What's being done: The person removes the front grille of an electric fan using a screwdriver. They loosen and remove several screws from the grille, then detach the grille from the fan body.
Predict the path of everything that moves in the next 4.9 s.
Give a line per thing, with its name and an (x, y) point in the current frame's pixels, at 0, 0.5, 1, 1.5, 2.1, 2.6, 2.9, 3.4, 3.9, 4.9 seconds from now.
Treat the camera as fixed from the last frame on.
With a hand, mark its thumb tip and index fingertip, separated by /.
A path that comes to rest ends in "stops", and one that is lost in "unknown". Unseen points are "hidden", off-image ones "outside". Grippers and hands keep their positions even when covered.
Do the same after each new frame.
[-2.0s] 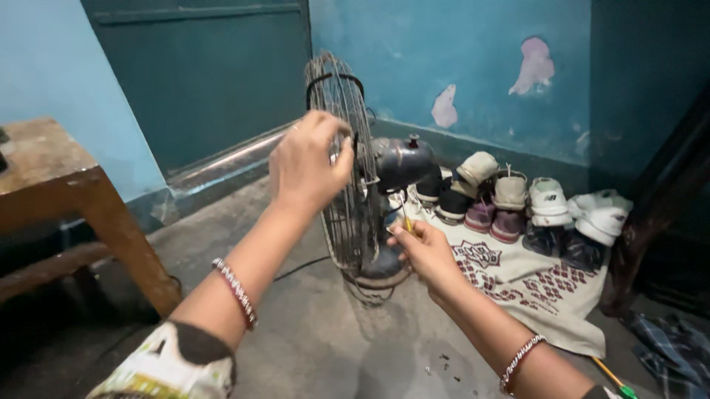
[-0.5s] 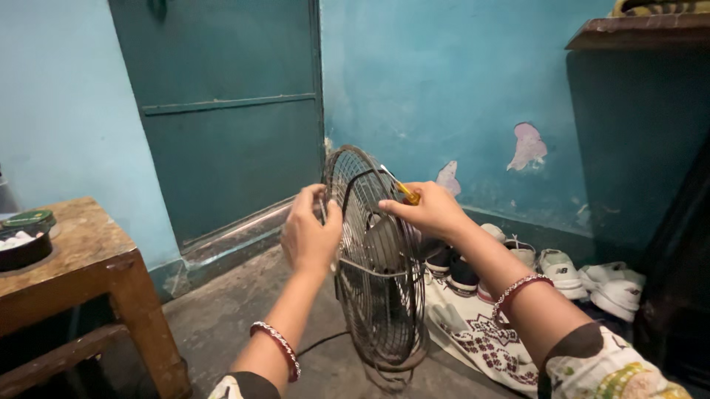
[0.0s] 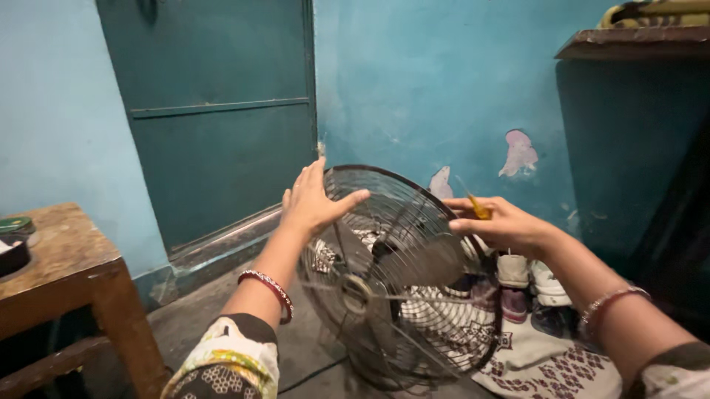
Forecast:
yellow-handled screwdriver: (477, 205) (498, 242) (493, 223) (473, 202) (502, 176) (452, 182) (456, 187) (449, 192) (446, 190) (519, 274)
left hand: (363, 198)/(317, 155) (366, 227)/(318, 180) (371, 237)/(325, 193) (372, 249)/(331, 212) (353, 285)/(318, 241) (341, 349)/(315, 313) (344, 340)/(316, 304) (401, 242)/(361, 190) (434, 217)/(391, 190) (396, 225)/(366, 191)
right hand: (451, 226)/(445, 206) (477, 240)/(478, 210) (473, 228)/(485, 196) (465, 201)/(468, 186) (505, 186)/(508, 175) (452, 194)/(455, 180) (455, 196)/(460, 180) (449, 202)/(454, 180) (447, 198)/(448, 183) (514, 281)/(508, 285)

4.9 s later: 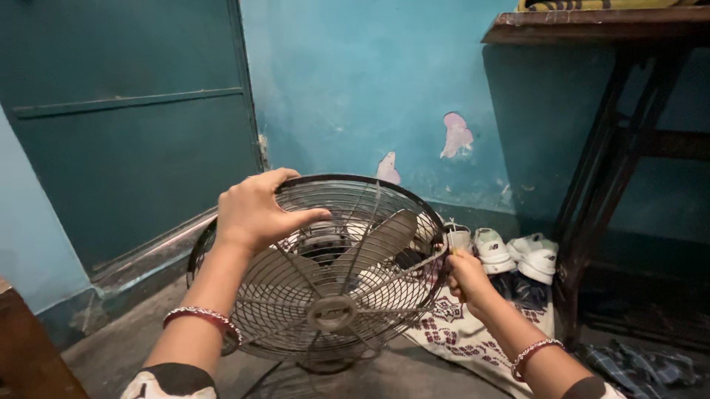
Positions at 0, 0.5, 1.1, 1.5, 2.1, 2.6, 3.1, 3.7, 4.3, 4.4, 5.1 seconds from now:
metal table fan with wire grille: (324, 275) (324, 269) (321, 263) (320, 259) (328, 271) (343, 342) (328, 315) (332, 319) stops
yellow-handled screwdriver: (454, 249) (445, 303) hidden hidden (464, 341) outside (472, 391) (447, 327) (459, 347) (447, 356) (414, 383)
left hand: (330, 217)/(296, 183) (307, 208)/(277, 177) (243, 231)/(179, 206) (199, 293)/(208, 288) (224, 204)/(201, 241) (277, 249)/(237, 274) (375, 327)/(342, 286) (370, 329)/(342, 299) (341, 315)/(334, 319) (341, 321)/(333, 318) (359, 345)/(329, 310)
right hand: (449, 257)/(444, 261) (440, 276)/(433, 286) (445, 281)/(436, 293) (447, 276)/(439, 288) (447, 276)/(442, 304) (455, 377)/outside (465, 335)/(453, 348) (443, 334)/(439, 316) (461, 354)/(456, 342) (440, 365)/(436, 350) (408, 396)/(400, 381)

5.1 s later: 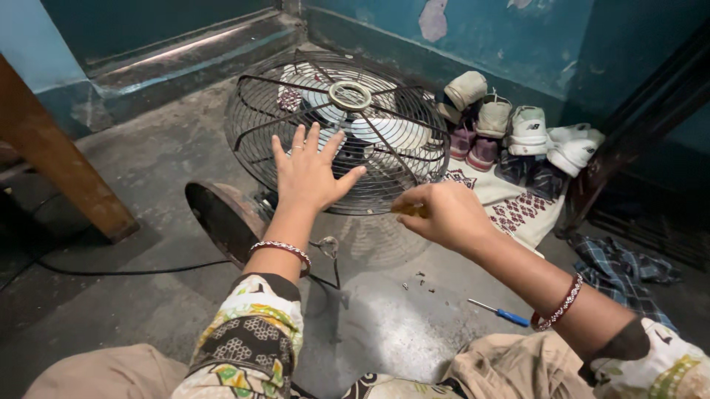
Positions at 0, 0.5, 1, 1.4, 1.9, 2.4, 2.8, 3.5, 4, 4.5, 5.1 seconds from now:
yellow-handled screwdriver: (410, 211) (408, 210) (411, 210) (410, 208) (413, 204) (409, 203) (410, 202) (412, 201) (398, 199) (394, 200) (390, 201)
right hand: (401, 220)/(397, 207) (398, 222)/(395, 209) (399, 220)/(397, 205) (396, 214)/(396, 207) (399, 213)/(398, 205) (394, 213)/(397, 205) (396, 213)/(397, 202) (398, 211)/(400, 202) (395, 203)/(405, 198) (401, 197)/(411, 196) (389, 207)/(420, 192)

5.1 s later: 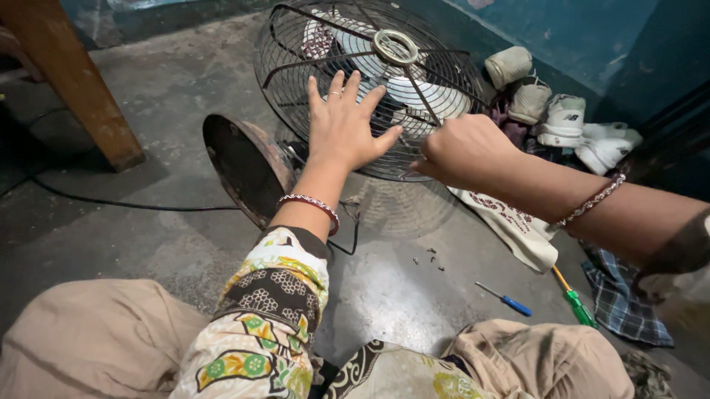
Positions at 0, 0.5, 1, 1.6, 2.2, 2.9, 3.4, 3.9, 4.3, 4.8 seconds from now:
right hand: (418, 175)/(453, 164) (416, 170)/(444, 164) (419, 177)/(432, 166) (420, 173)/(434, 169) (425, 175)/(437, 169) (425, 175)/(444, 170) (426, 177)/(438, 173) (435, 169)/(434, 166) (426, 173)/(437, 169) (430, 168)/(435, 167)

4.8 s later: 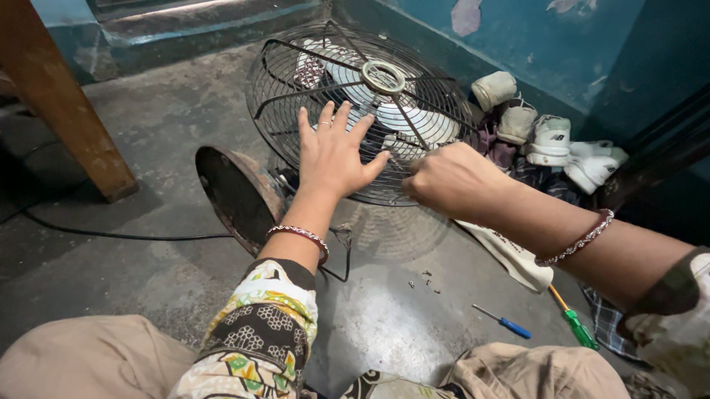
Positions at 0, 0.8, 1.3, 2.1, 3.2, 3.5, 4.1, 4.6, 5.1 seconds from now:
yellow-handled screwdriver: hidden hidden hidden hidden hidden hidden (423, 190) (417, 192) (407, 192)
right hand: (419, 195)/(424, 193) (421, 198)/(430, 196) (412, 196)/(437, 189) (419, 198)/(424, 193) (410, 202)/(446, 208) (414, 203)/(433, 198) (419, 199)/(426, 191) (417, 204)/(417, 200) (414, 199)/(405, 197)

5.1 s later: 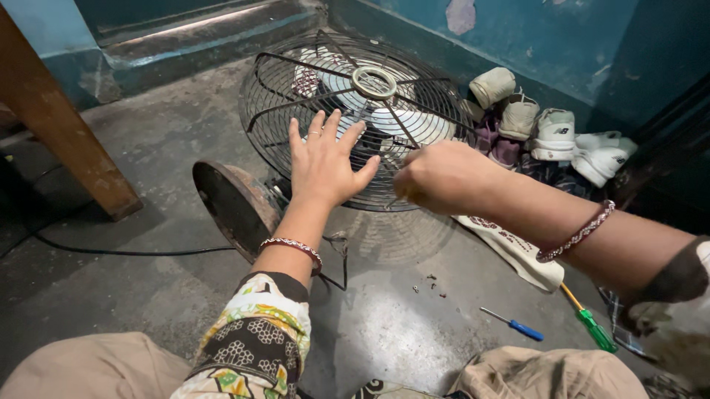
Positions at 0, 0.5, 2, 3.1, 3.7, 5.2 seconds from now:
right hand: (411, 201)/(402, 199) (402, 209)/(421, 196) (410, 198)/(414, 194) (409, 212)/(435, 200) (407, 209)/(436, 197) (403, 205)/(426, 198)

